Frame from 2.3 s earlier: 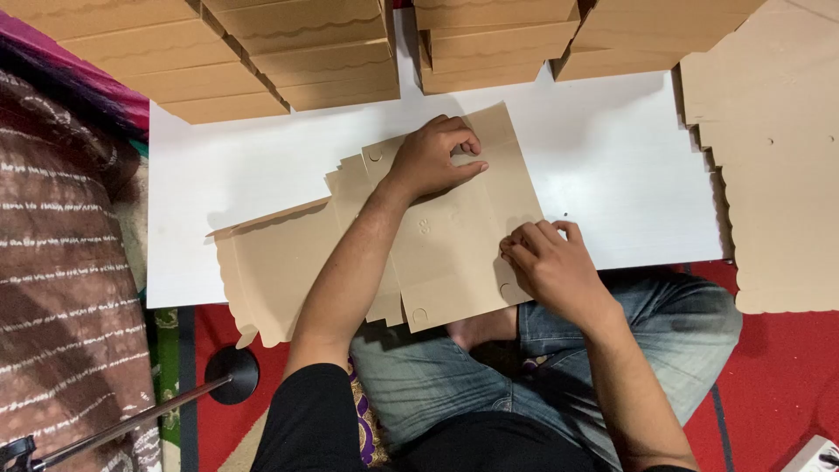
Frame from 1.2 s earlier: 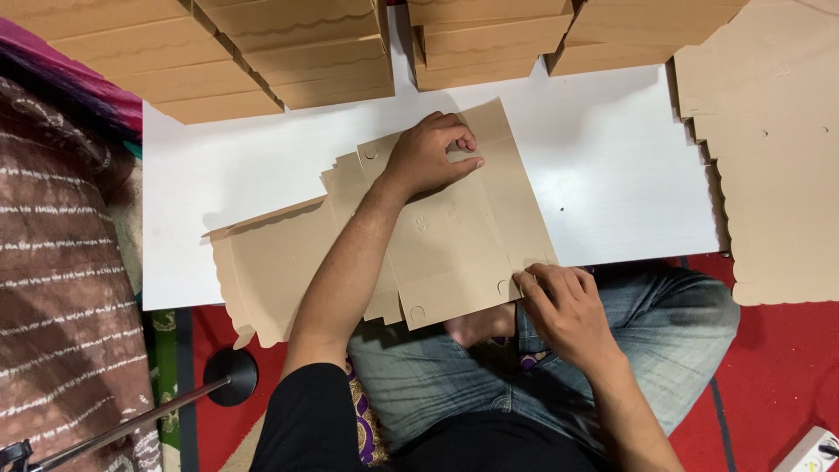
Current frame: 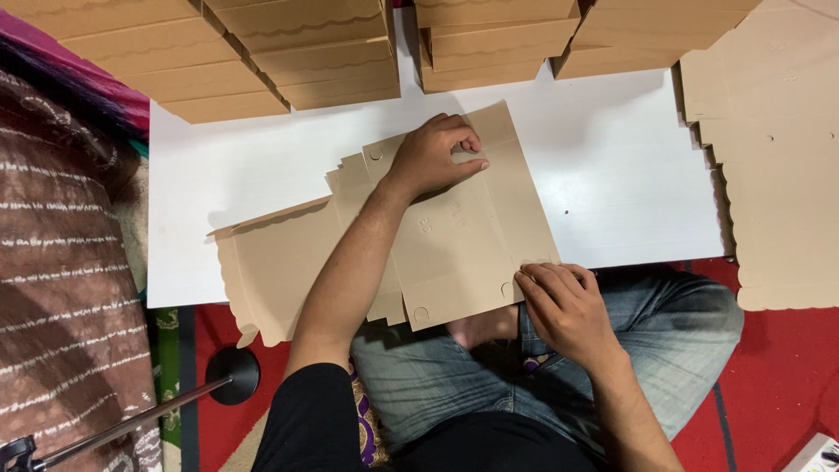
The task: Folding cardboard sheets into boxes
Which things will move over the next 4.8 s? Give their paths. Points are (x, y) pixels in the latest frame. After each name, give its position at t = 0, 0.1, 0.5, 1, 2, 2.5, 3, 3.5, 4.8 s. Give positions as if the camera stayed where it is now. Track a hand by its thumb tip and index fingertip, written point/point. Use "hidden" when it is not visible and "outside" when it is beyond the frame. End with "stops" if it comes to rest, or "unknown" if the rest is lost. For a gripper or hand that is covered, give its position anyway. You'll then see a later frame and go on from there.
right hand: (524, 286)/(516, 276) (524, 288)/(511, 273) (523, 296)/(500, 266) (519, 294)/(498, 259) (486, 221)/(480, 201) (487, 219)/(480, 200) (490, 220)/(480, 201) (490, 222)/(480, 201) (493, 274)/(492, 252)

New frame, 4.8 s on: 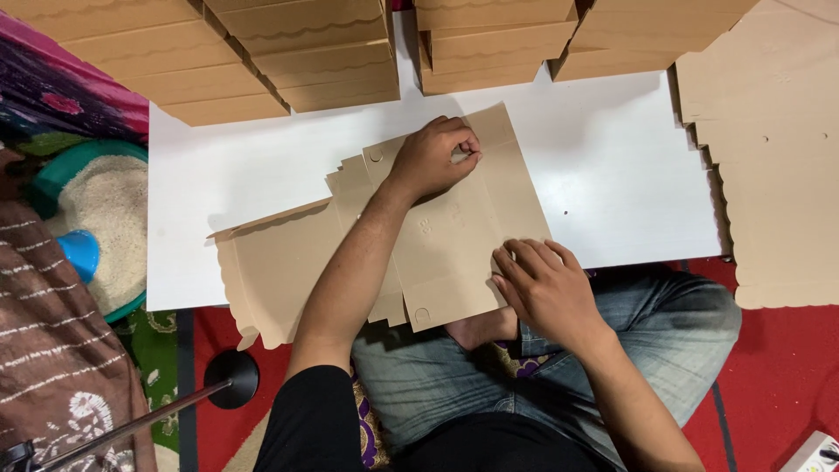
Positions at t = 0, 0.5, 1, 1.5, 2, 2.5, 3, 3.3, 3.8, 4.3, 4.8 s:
left hand: (473, 159)/(470, 154) (474, 163)/(469, 154) (476, 167)/(470, 155) (473, 161)/(469, 155) (470, 153)/(467, 148) (476, 165)/(473, 150) (480, 175)/(475, 155) (477, 172)/(474, 155) (475, 163)/(472, 150) stops
right hand: (494, 274)/(494, 252) (475, 228)/(480, 205) (475, 215)/(484, 201) (474, 216)/(483, 201) (477, 217)/(482, 203) (478, 218)/(484, 206) (477, 217)/(484, 207) (477, 216)/(484, 206) (479, 226)/(483, 212) (495, 260)/(494, 247) (501, 277)/(498, 258)

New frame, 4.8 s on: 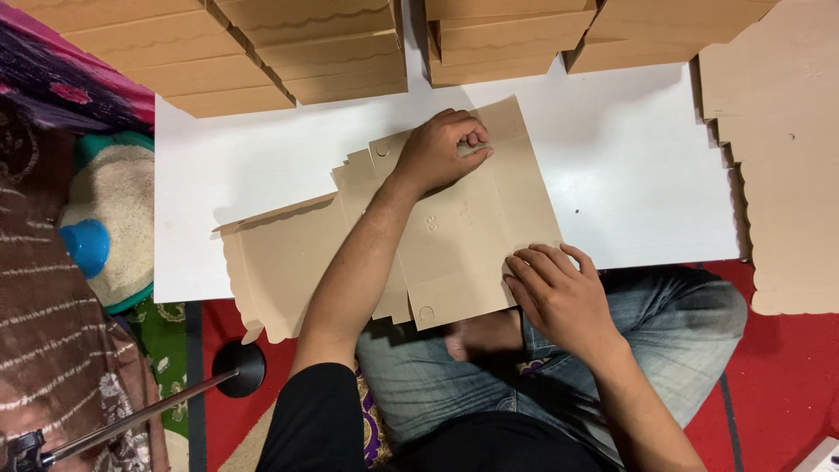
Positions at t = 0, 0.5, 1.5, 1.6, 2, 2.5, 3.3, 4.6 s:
left hand: (484, 157)/(481, 145) (484, 156)/(482, 146) (479, 146)/(477, 141) (478, 144)/(474, 138) (475, 139)/(466, 131) (477, 145)/(467, 133) stops
right hand: (508, 277)/(505, 258) (491, 233)/(491, 210) (485, 188)/(497, 182) (486, 185)/(497, 180) (486, 185)/(492, 177) (491, 185)/(491, 179) (501, 173)/(509, 140) (488, 179)/(494, 140)

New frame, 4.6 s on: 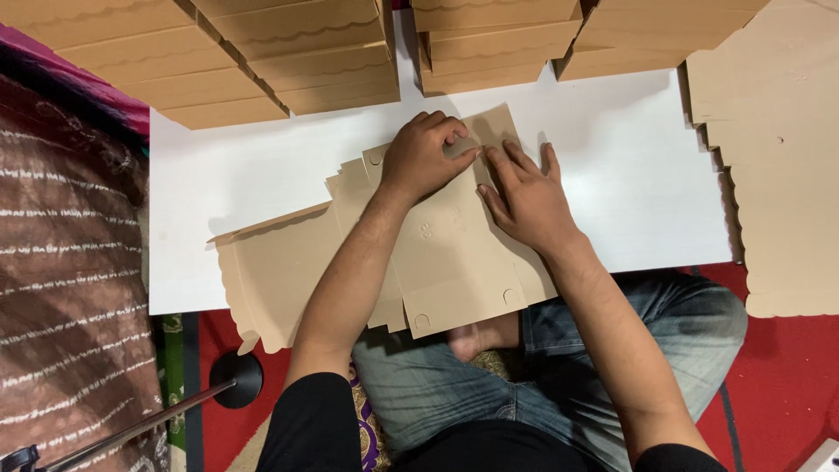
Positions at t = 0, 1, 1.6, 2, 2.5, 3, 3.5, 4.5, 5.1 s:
right hand: (482, 187)/(487, 147) (492, 176)/(505, 140) (484, 187)/(490, 151) (488, 187)/(485, 153) (494, 182)/(494, 150) (496, 178)/(504, 145) (495, 182)/(500, 144) (492, 185)/(488, 150) (486, 186)/(489, 151)

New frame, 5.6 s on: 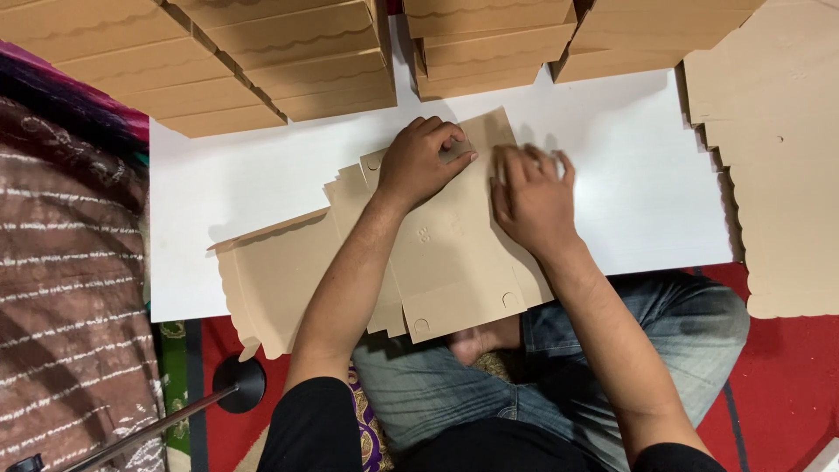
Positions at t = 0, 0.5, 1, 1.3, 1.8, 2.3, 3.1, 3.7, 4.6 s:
left hand: (469, 162)/(460, 146) (469, 162)/(460, 146) (471, 161)/(459, 145) (470, 161)/(460, 146) (470, 161)/(460, 146) (470, 161)/(459, 146) (472, 180)/(465, 148) (473, 190)/(468, 149) (477, 177)/(465, 144)
right hand: (491, 182)/(502, 148) (490, 180)/(501, 145) (481, 193)/(484, 154) (491, 181)/(497, 149) (490, 180)/(490, 163) (494, 189)/(487, 181) stops

